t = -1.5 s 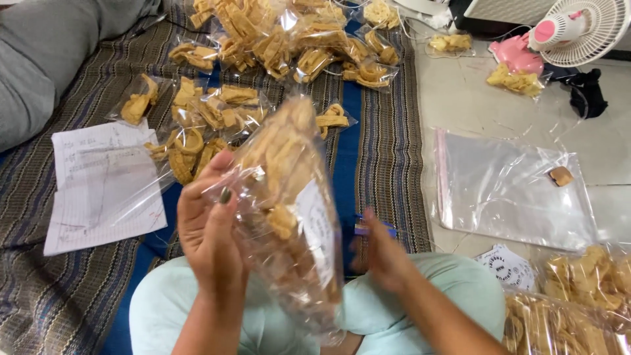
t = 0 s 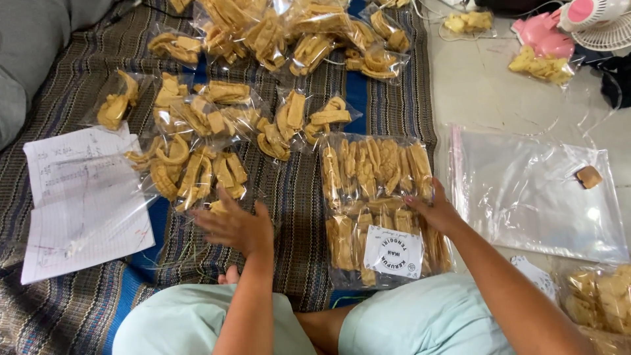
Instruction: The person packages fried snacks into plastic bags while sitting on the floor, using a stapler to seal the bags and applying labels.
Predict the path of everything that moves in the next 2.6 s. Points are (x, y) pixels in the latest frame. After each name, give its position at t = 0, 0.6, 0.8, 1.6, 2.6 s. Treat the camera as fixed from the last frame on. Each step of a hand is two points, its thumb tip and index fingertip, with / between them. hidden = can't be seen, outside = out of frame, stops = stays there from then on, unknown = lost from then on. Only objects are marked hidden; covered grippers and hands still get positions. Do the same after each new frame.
large labeled plastic bag of fried snacks: (382, 209) (337, 203) stops
left hand: (259, 203)/(226, 184) (337, 222)/(323, 195) (356, 248)/(342, 209) (369, 270)/(361, 229) (370, 288)/(368, 244)
right hand: (402, 197)/(432, 180) (373, 182)/(389, 159) (329, 172)/(334, 145) (302, 184)/(296, 161) (342, 178)/(343, 155)

